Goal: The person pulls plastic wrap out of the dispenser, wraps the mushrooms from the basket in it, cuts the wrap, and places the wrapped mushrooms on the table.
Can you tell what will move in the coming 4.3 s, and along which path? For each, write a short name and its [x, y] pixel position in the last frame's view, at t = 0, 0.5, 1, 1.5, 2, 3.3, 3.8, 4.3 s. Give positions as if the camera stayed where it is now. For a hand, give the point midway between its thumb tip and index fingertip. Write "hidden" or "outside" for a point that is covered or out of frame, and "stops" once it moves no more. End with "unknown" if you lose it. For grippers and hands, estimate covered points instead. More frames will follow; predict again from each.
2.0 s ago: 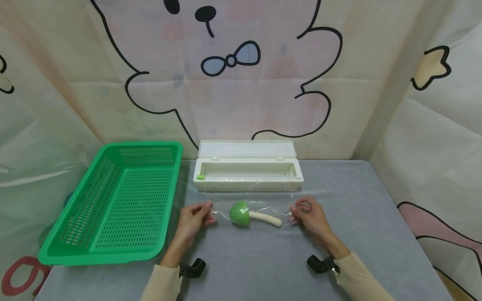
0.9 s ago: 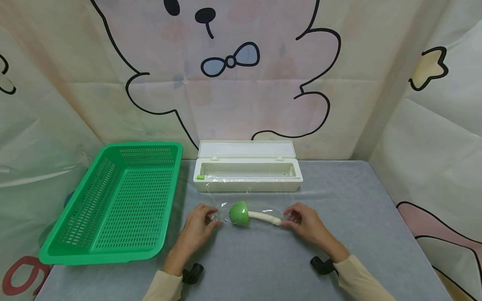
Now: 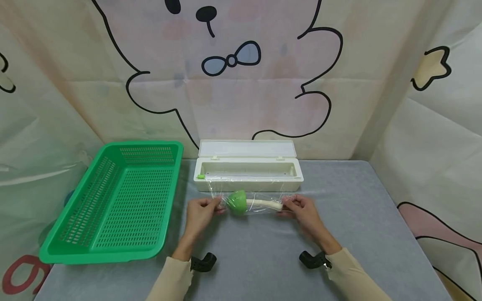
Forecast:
toy mushroom with green cap and white stem: [249, 202] [249, 199] [249, 195] [251, 192] [252, 180] [253, 165] stops
clear plastic wrap sheet: [253, 200] [254, 198] [254, 194] [254, 191] [256, 180] [256, 167] stops
left hand: [224, 204] [219, 196] [232, 197] [237, 187] [237, 177] [237, 163] stops
right hand: [286, 205] [287, 200] [279, 199] [279, 192] [281, 180] [286, 164] [288, 162] [291, 165]

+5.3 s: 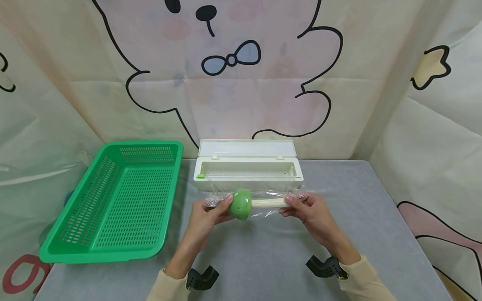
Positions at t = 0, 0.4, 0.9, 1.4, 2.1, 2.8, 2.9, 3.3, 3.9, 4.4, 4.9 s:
toy mushroom with green cap and white stem: [252, 204] [249, 214] [247, 216] [248, 216] [250, 216] [248, 212] [248, 213] [247, 209] [248, 203] [249, 199] [249, 195]
left hand: [236, 200] [234, 209] [232, 209] [226, 209] [226, 214] [226, 213] [226, 213] [226, 211] [230, 202] [234, 203] [236, 198]
right hand: [288, 202] [280, 213] [275, 218] [275, 216] [280, 215] [284, 208] [287, 207] [286, 204] [278, 204] [276, 200] [276, 194]

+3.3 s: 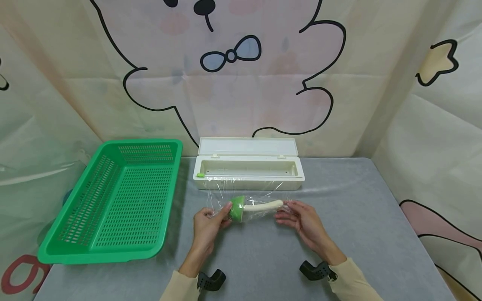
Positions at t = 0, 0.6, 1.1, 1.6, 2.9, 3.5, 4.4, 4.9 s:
toy mushroom with green cap and white stem: [248, 208] [249, 201] [249, 197] [249, 191] [249, 200] [245, 197] stops
clear plastic wrap sheet: [252, 201] [251, 199] [252, 196] [251, 193] [252, 194] [250, 194] [225, 198] [225, 198]
left hand: [227, 211] [230, 201] [235, 202] [236, 198] [237, 200] [215, 188] [208, 174] [209, 174]
right hand: [288, 203] [279, 203] [277, 199] [277, 193] [278, 198] [296, 184] [297, 170] [296, 171]

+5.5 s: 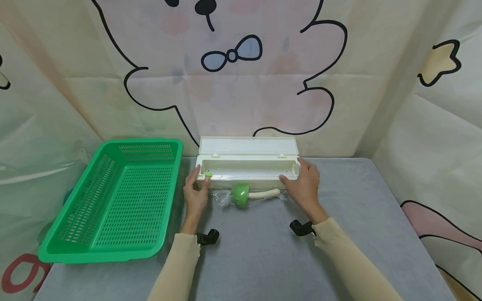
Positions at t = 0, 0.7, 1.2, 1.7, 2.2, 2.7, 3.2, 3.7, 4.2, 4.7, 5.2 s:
small green slide cutter: [209, 175] [208, 175] [208, 175] [209, 175] [212, 176] [219, 175] [223, 176] [232, 175] [247, 175] [276, 175] [298, 176]
right hand: [290, 169] [220, 175] [215, 178] [215, 177] [217, 180] [220, 174] [221, 177] [234, 176] [249, 177] [280, 177] [302, 176]

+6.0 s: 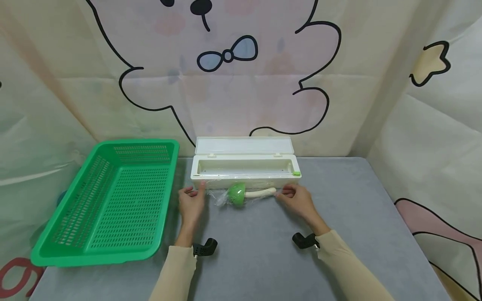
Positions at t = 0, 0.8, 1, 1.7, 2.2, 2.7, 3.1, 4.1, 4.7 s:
left hand: [201, 185] [230, 194] [234, 192] [242, 183] [246, 183] [241, 180] [241, 184] [246, 184] [247, 187]
right hand: [284, 192] [276, 199] [276, 199] [275, 192] [271, 189] [259, 198] [258, 198] [259, 198] [260, 193]

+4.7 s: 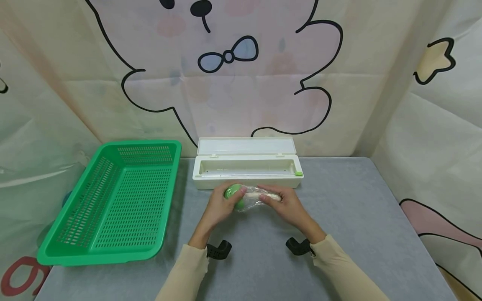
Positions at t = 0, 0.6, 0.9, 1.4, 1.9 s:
toy mushroom with green cap and white stem: [246, 196] [246, 197] [245, 200] [246, 203] [245, 207]
clear plastic wrap sheet: [251, 198] [251, 199] [250, 200] [250, 205] [249, 209]
left hand: [248, 188] [247, 191] [249, 196] [247, 204] [244, 207]
right hand: [261, 194] [261, 197] [260, 200] [258, 208] [257, 211]

